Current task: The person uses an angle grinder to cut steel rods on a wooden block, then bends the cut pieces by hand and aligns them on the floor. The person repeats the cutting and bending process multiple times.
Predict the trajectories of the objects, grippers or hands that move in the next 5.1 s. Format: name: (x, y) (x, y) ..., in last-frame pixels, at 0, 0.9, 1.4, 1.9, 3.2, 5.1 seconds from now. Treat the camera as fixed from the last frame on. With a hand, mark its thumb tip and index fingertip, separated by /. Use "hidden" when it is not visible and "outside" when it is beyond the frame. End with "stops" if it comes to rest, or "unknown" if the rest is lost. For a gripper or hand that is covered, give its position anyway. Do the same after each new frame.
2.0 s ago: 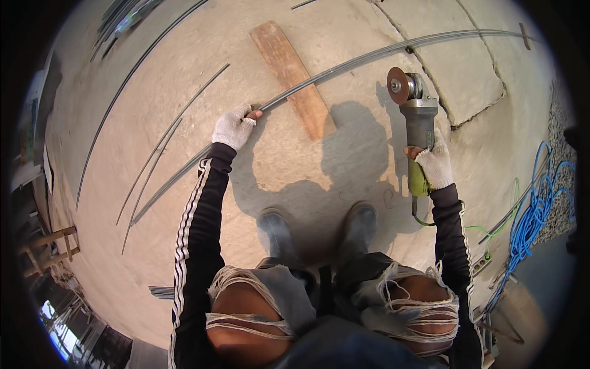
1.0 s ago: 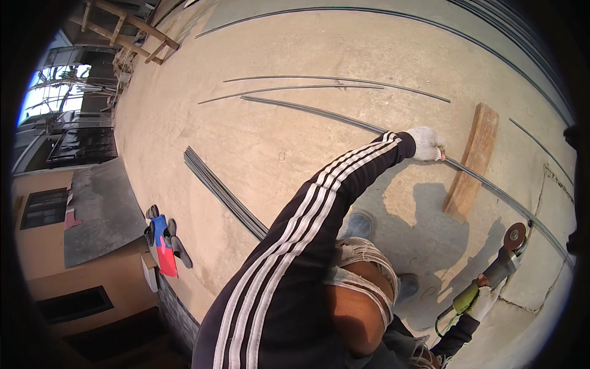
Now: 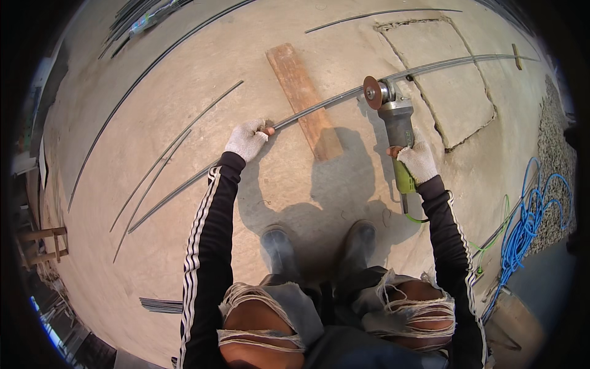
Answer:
green angle grinder: (397, 129) (368, 103) (370, 102) (372, 107) (395, 138) (367, 93)
thin steel rod: (281, 124) (271, 109) (274, 109) (274, 111) (277, 115) (269, 98)
thin steel rod: (281, 126) (269, 110) (271, 110) (272, 112) (276, 117) (274, 125)
left hand: (262, 134)/(262, 133) (257, 118)/(253, 119) (259, 119)/(255, 119) (259, 121)/(255, 121) (261, 119)/(263, 125) (253, 107)/(252, 107)
right hand: (392, 151)/(398, 135) (361, 122)/(370, 106) (367, 121)/(372, 105) (374, 125)/(380, 111) (386, 162)/(394, 147) (359, 112)/(366, 98)

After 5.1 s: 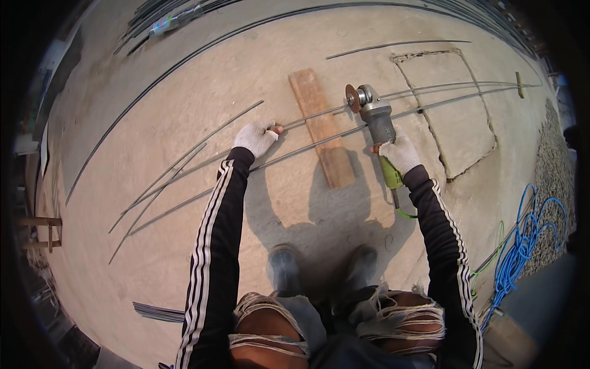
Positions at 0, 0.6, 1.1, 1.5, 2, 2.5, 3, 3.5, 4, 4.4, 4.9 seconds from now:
left hand: (273, 134)/(271, 134) (276, 132)/(273, 132) (279, 131)/(274, 132) (282, 131)/(275, 132) stops

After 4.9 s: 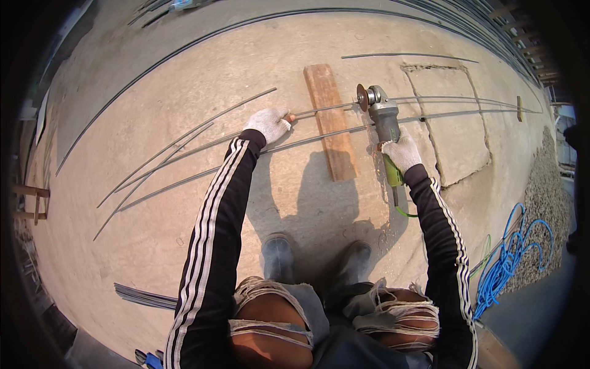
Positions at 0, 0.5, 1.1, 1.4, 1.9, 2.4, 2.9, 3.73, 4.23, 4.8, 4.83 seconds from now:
green angle grinder: (386, 125) (388, 126) (387, 125) (399, 126) (445, 161) (446, 177) (442, 186) (405, 165) (393, 151) stops
thin steel rod: (299, 114) (299, 115) (298, 114) (298, 114) (298, 88) (227, 61) (179, 118) (135, 186) stops
left hand: (293, 119)/(285, 118) (293, 119)/(285, 119) (293, 117)/(284, 117) (293, 120)/(286, 116) (297, 90)/(283, 95) (277, 61)/(277, 56) (207, 109)/(211, 103) (282, 148)/(274, 143) stops
right hand: (382, 145)/(390, 133) (384, 145)/(392, 133) (382, 144)/(391, 131) (389, 144)/(395, 133) (431, 175)/(437, 164) (432, 191)/(439, 181) (431, 198)/(436, 189) (396, 181)/(403, 171) (384, 168)/(394, 155) stops

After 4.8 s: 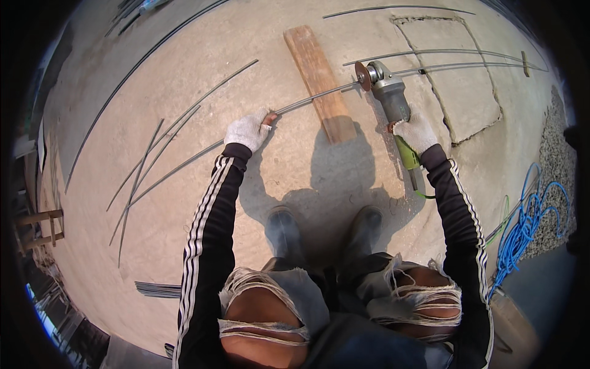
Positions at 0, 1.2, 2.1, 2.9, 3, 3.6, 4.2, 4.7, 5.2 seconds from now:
green angle grinder: (395, 107) (393, 106) (393, 106) (400, 109) (401, 108) (394, 106) (395, 108) (393, 109) (417, 127)
thin steel rod: (281, 111) (280, 110) (280, 112) (277, 113) (279, 113) (282, 111) (280, 111) (278, 112) (187, 155)
left hand: (273, 117)/(264, 118) (271, 117)/(264, 118) (276, 114)/(269, 115) (275, 115)/(269, 117) (273, 116)/(267, 116) (271, 117)/(267, 116) (272, 117)/(267, 117) (273, 117)/(266, 117) (216, 138)/(213, 135)
right hand: (390, 126)/(399, 111) (392, 125)/(400, 113) (390, 126)/(399, 114) (397, 129)/(400, 116) (393, 126)/(401, 116) (387, 125)/(394, 112) (388, 128)/(398, 113) (388, 127)/(397, 116) (411, 144)/(415, 132)

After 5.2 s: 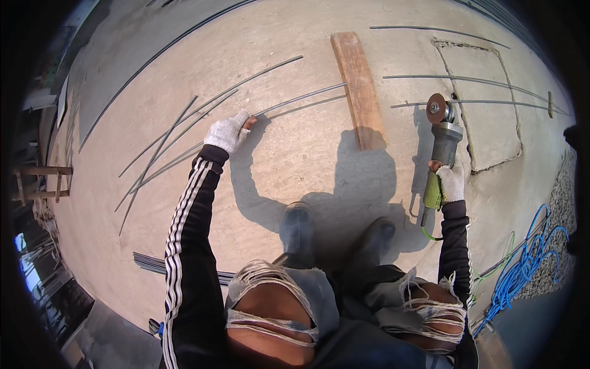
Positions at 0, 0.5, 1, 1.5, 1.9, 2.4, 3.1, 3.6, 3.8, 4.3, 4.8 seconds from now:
green angle grinder: (443, 150) (436, 144) (416, 133) (401, 148) (443, 178) (478, 214) (476, 216) (475, 218) (476, 219) (479, 224) hidden
thin steel rod: (221, 135) (171, 145) (171, 145) (171, 145) (171, 145) (171, 145) (171, 145) (171, 145) (171, 145) (171, 145) hidden
bunch of short steel rods: (191, 116) (191, 116) (191, 116) (191, 116) (191, 116) (191, 116) (191, 116) (191, 116) (191, 116) (156, 140) (155, 144)
left hand: (248, 125)/(245, 121) (336, 155)/(333, 143) (394, 192)/(392, 183) (386, 209)/(386, 192) (364, 213)/(368, 193) (281, 188)/(281, 171) (257, 218)/(250, 209) (229, 206)/(231, 192) (215, 181)/(209, 169) (190, 133)/(179, 116) (192, 141)/(190, 129)
right hand: (435, 166)/(441, 154) (424, 156)/(428, 149) (402, 145)/(411, 136) (396, 161)/(404, 149) (437, 179)/(441, 178) (485, 209)/(481, 204) (487, 211)/(478, 205) (479, 215)/(476, 213) (482, 218)/(479, 228) (494, 208)/(502, 199) (483, 186)/(487, 171)

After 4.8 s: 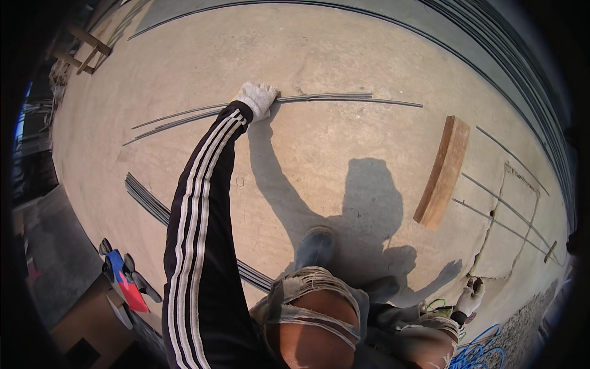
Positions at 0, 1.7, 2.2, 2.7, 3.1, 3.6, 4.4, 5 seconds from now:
bunch of short steel rods: (263, 101) hidden (143, 80) (200, 107) (211, 148) (165, 202) (193, 248) hidden
right hand: (469, 289)/(479, 280) (506, 227)/(510, 214) (476, 243)/(479, 234) (363, 224)/(358, 187) (351, 225)/(351, 213) (395, 204)/(403, 190) (439, 234)/(445, 225) (438, 178)/(448, 171)

